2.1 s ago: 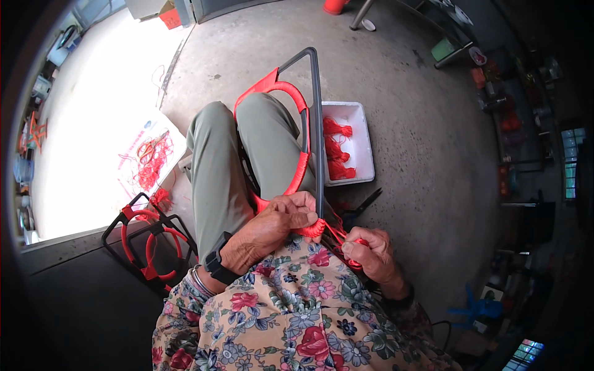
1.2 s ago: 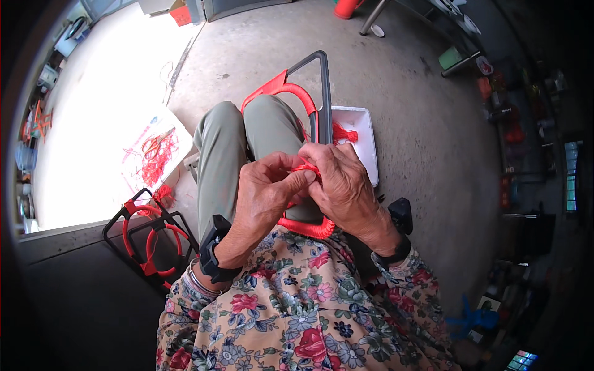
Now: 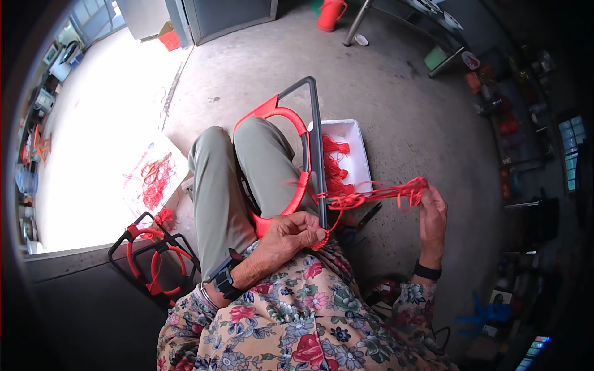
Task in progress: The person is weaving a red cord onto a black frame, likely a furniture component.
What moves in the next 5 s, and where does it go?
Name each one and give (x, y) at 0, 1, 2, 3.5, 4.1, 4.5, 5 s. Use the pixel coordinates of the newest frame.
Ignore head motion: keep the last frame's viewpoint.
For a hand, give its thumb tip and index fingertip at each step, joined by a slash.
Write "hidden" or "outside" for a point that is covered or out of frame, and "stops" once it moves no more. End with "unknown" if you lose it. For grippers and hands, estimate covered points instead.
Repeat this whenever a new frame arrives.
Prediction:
black frame with red-wrapped ring: (305, 173) (302, 175) (303, 167) (291, 164) stops
bundle of red cord: (404, 192) (335, 232) (392, 293) (334, 191) (327, 181) (307, 178) (335, 160)
left hand: (320, 231)/(318, 235) (318, 246)/(316, 244) (320, 231)/(317, 220) (285, 200)/(289, 207) (266, 217)/(274, 221) (262, 223)/(271, 228) (264, 214)/(269, 224)
right hand: (419, 191)/(412, 185) (324, 233)/(323, 228) (409, 296)/(407, 292) (348, 186)/(345, 178) (344, 180)/(333, 176) (319, 178)/(316, 163) (351, 161)/(345, 157)

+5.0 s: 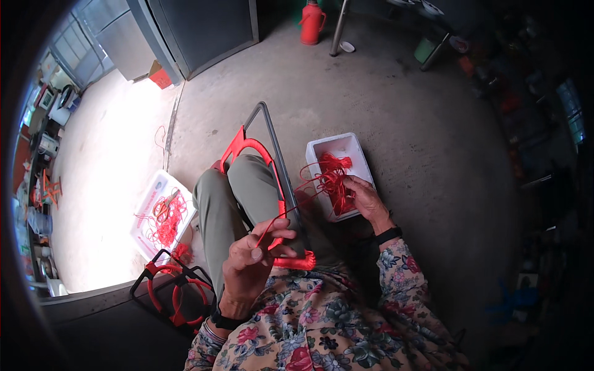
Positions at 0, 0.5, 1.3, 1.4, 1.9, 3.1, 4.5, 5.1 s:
black frame with red-wrapped ring: (281, 199) (281, 199) (281, 199) (281, 199) (281, 199) (289, 203) stops
bundle of red cord: (332, 181) (316, 207) (288, 232) (288, 233) (386, 229) (353, 262) (296, 220) (334, 249)
left hand: (259, 253)/(265, 261) (279, 236)/(281, 240) (281, 234)/(286, 236) (282, 235)/(287, 237) (275, 231)/(289, 231) (316, 261)/(322, 248) (288, 229)/(287, 227) (313, 254)/(308, 259)
right hand: (349, 180)/(342, 176) (329, 204)/(318, 198) (311, 239)/(316, 221) (303, 247)/(306, 227) (396, 239)/(384, 229) (354, 256)/(346, 261) (326, 241)/(326, 236) (352, 251)/(351, 240)

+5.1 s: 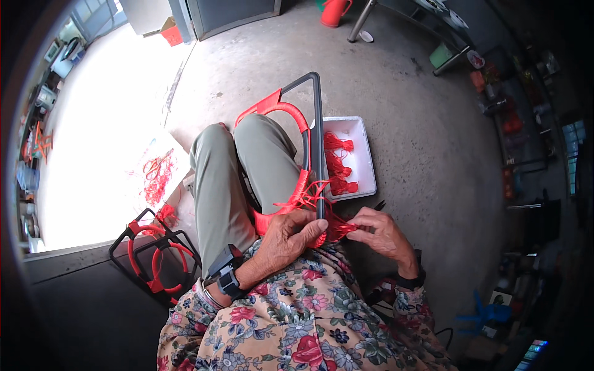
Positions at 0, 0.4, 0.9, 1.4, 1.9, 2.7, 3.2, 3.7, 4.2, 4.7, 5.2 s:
bundle of red cord: (336, 225) (452, 218) (355, 227) (418, 246) (390, 293) (358, 264) (395, 179) (386, 181) (396, 170) (375, 185) (300, 214)
left hand: (320, 226)/(312, 231) (327, 238)/(319, 236) (329, 241)/(321, 239) (329, 239)/(320, 212) (328, 238)/(320, 230) (318, 223)/(313, 219) (299, 204)/(300, 215) (305, 218)/(305, 216) (303, 205)/(303, 206) (277, 214)/(268, 211) (298, 216)/(297, 208)
right hand: (355, 230)/(355, 219) (468, 212)/(456, 217) (355, 226)/(343, 214) (408, 244)/(413, 237) (393, 307)/(394, 295) (361, 264)/(355, 241) (406, 162)/(398, 160) (395, 179)/(388, 171) (404, 172)/(399, 162) (390, 175)/(380, 173) (319, 198)/(311, 189)

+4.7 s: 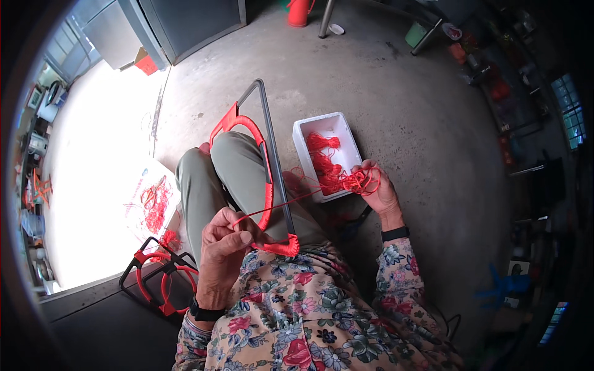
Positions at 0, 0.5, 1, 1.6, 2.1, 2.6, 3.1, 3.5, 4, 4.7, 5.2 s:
bundle of red cord: (358, 181) (279, 225) (270, 219) (376, 207) (465, 185) (323, 245) (341, 237) (329, 247) (328, 254) (338, 268) (299, 203)
left hand: (247, 231)/(240, 229) (275, 228)/(275, 220) (269, 226)/(272, 229) (249, 213)/(259, 220) (289, 222)/(300, 215) (292, 229)/(296, 230) (288, 242)/(294, 237) (288, 243)/(297, 243) (289, 243)/(299, 242) (295, 220)/(300, 236) (279, 209)/(274, 193)
right hand: (372, 168)/(362, 168) (296, 206)/(288, 198) (303, 233)/(301, 216) (400, 207)/(392, 190) (472, 162)/(465, 159) (313, 244)/(308, 239) (332, 236)/(328, 225) (314, 247)/(314, 237) (319, 244)/(320, 250) (329, 267)/(341, 276) (299, 206)/(284, 159)

